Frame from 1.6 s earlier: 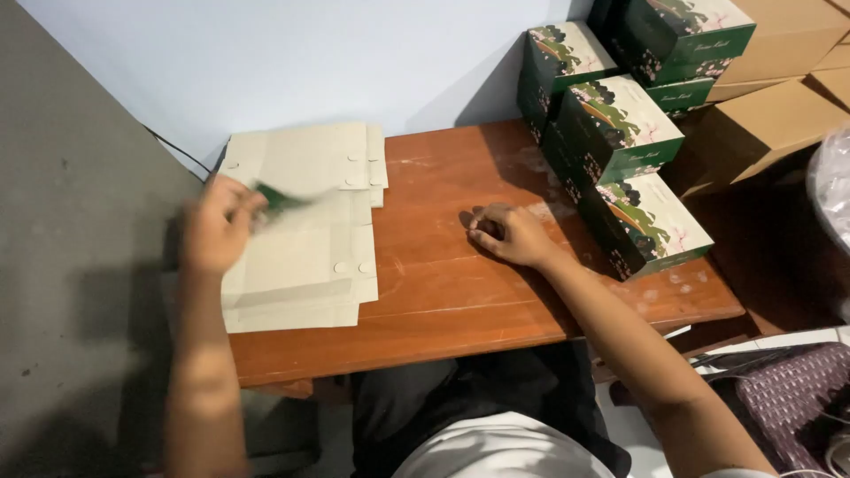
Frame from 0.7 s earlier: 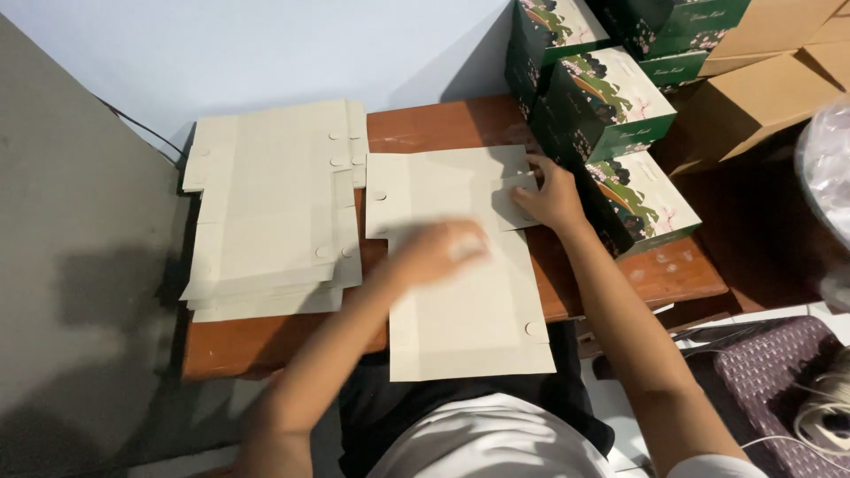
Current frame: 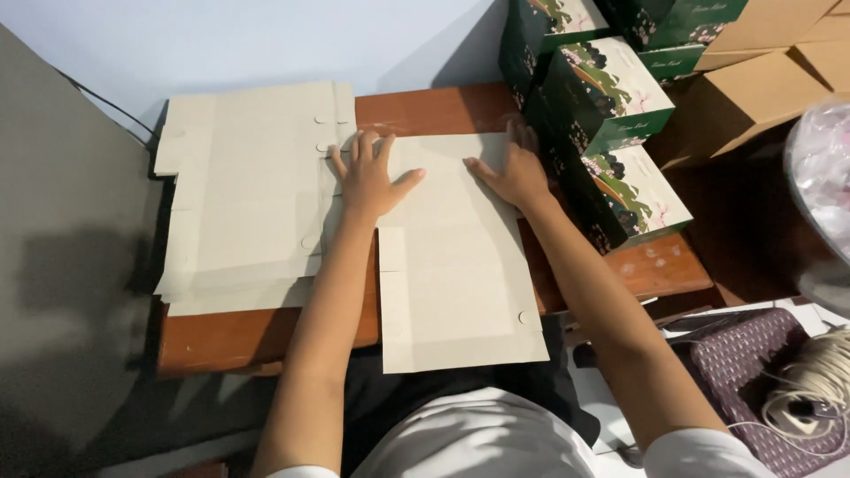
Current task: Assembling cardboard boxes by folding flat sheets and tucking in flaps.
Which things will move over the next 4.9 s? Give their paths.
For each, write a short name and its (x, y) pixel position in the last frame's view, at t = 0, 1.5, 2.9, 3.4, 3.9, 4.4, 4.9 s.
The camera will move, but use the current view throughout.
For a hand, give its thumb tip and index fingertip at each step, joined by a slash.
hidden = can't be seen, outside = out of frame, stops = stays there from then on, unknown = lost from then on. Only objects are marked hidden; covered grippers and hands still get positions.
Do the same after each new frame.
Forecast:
left hand: (421, 171)/(392, 137) (454, 181)/(457, 154) (403, 163)/(356, 108) (438, 176)/(412, 134) (443, 185)/(414, 157) (382, 158)/(389, 135) (424, 180)/(415, 150)
right hand: (458, 154)/(502, 141) (453, 199)/(478, 134) (481, 159)/(490, 135) (479, 157)/(489, 133) (478, 151)/(493, 133) (472, 152)/(507, 120) (507, 184)/(545, 126)

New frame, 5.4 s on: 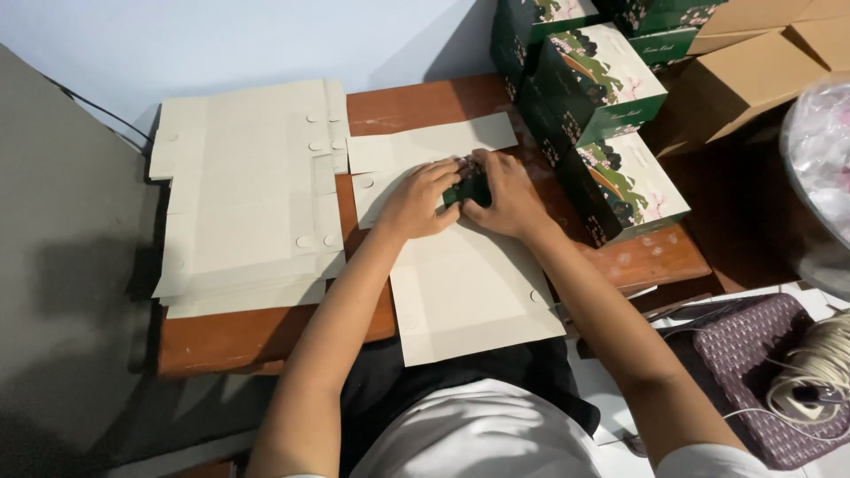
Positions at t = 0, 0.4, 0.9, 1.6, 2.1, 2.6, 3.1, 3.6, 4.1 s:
flat cardboard box blank, green floral outside and cream inside: (460, 239) (454, 238) (459, 236) (457, 233) (459, 233) (460, 235) (458, 232) (455, 218) (450, 212)
left hand: (457, 206)/(460, 181) (464, 215)/(462, 178) (467, 209)/(463, 142) (413, 212)/(387, 162) (457, 225)/(413, 178) (449, 228)/(408, 210) (380, 208)/(364, 154) (454, 234)/(442, 183) (458, 234)/(481, 201)
right hand: (464, 207)/(473, 153) (485, 238)/(488, 179) (486, 199)/(506, 143) (495, 197)/(500, 179) (497, 197)/(501, 177) (493, 200)/(501, 180) (481, 198)/(525, 167) (499, 237)/(517, 207) (483, 239)/(480, 205)

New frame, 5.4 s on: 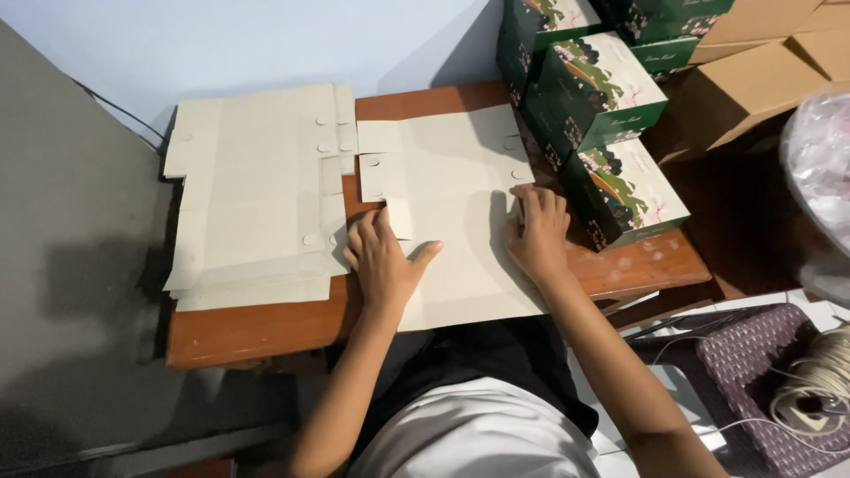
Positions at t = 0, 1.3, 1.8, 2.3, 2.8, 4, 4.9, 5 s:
left hand: (437, 248)/(385, 211) (391, 229)/(390, 207) (447, 279)/(383, 236) (472, 287)/(490, 257) (470, 286)/(483, 263) (449, 294)/(424, 252) (441, 291)/(413, 271) (439, 291)/(414, 274)
right hand: (514, 225)/(514, 193) (490, 222)/(511, 199) (507, 280)/(526, 253) (479, 283)/(500, 231) (487, 313)/(505, 241) (515, 266)/(502, 229) stops

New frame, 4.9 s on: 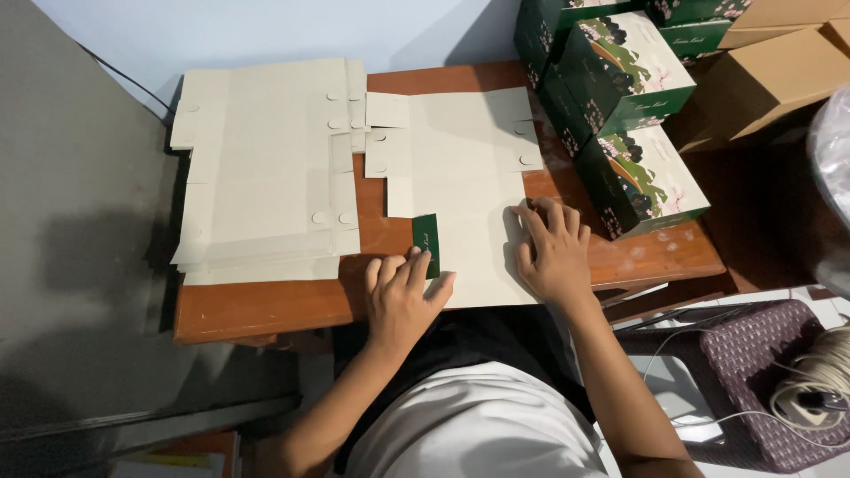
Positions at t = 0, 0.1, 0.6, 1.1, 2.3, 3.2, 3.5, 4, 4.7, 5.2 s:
flat cardboard box blank, green floral outside and cream inside: (461, 194) (461, 195) (457, 185) (457, 174) (461, 174) (466, 161) (464, 162) (462, 161) (466, 174) (472, 183)
left hand: (454, 274)/(427, 253) (452, 274)/(427, 256) (425, 273)/(454, 255) (510, 275)/(493, 227) (506, 265)/(506, 242) (453, 278)/(456, 263) (439, 280)/(438, 269) (469, 280)/(449, 239) (476, 299)/(467, 270) (439, 279)/(437, 237)
right hand: (529, 247)/(516, 213) (528, 247)/(516, 213) (494, 229)/(518, 201) (522, 271)/(537, 254) (501, 296)/(532, 245) (536, 261)/(554, 212) (533, 242)/(558, 201) (517, 246)/(519, 226) (528, 249)/(530, 233) (524, 270)/(534, 249)

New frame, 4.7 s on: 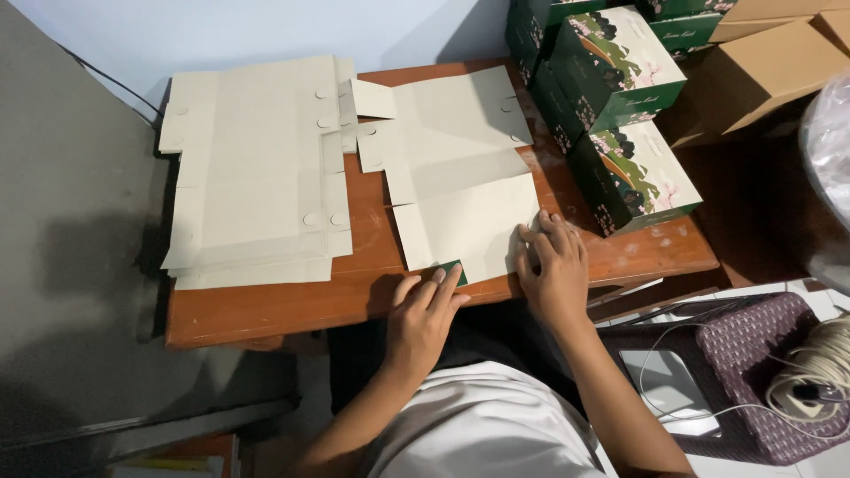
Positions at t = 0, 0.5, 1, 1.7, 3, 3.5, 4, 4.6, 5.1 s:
flat cardboard box blank, green floral outside and cream inside: (457, 173) (463, 181) (458, 214) (460, 214) (464, 233) (465, 231) (463, 215) (466, 235) (467, 261)
left hand: (468, 298)/(459, 269) (432, 278)/(428, 236) (425, 272)/(416, 266) (430, 172)/(418, 104) (444, 188)/(424, 146) (412, 168)/(388, 153) (427, 149)/(410, 107) (445, 217)/(453, 200) (478, 297)/(463, 254)
right hand: (521, 247)/(522, 230) (517, 268)/(526, 246) (517, 244)/(526, 232) (460, 160)/(491, 85) (466, 180)/(470, 144) (480, 159)/(487, 119) (450, 220)/(449, 188) (465, 278)/(468, 242) (489, 238)/(487, 193)

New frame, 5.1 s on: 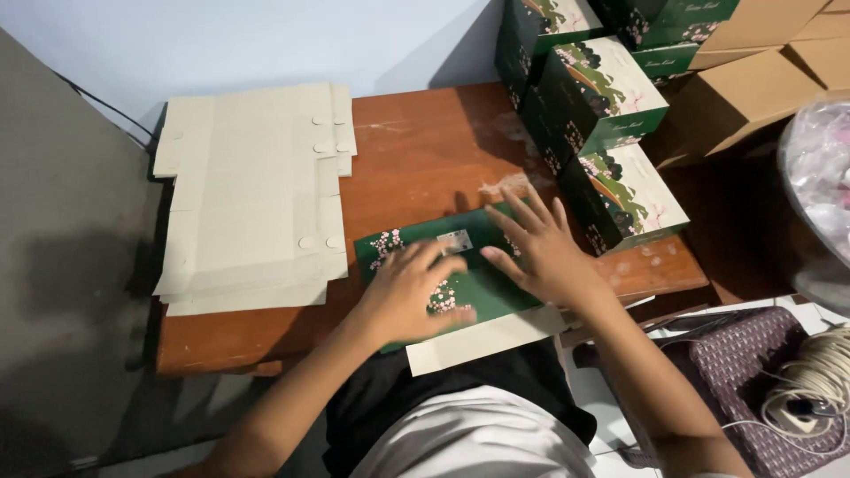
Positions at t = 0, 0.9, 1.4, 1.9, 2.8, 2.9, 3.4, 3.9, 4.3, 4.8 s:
flat cardboard box blank, green floral outside and cream inside: (465, 279) (455, 257) (459, 261) (449, 223) (463, 264) (460, 279) (464, 254) (471, 306) (464, 279) (467, 281)
left hand: (476, 315)/(461, 271) (414, 233)/(408, 194) (461, 278)/(473, 218) (444, 206)/(452, 196) (459, 273)/(484, 271) (474, 348)/(498, 299) (475, 236)/(463, 171) (463, 284)/(471, 243) (450, 258)/(446, 213) (453, 262)/(450, 215)
right hand: (487, 256)/(485, 211) (482, 225)/(479, 195) (501, 224)/(505, 187) (471, 318)/(485, 253) (479, 289)/(489, 279) (467, 291)/(479, 280) (488, 339)/(501, 316) (523, 441)/(499, 388) (458, 259)/(445, 213) (464, 252)/(446, 203)

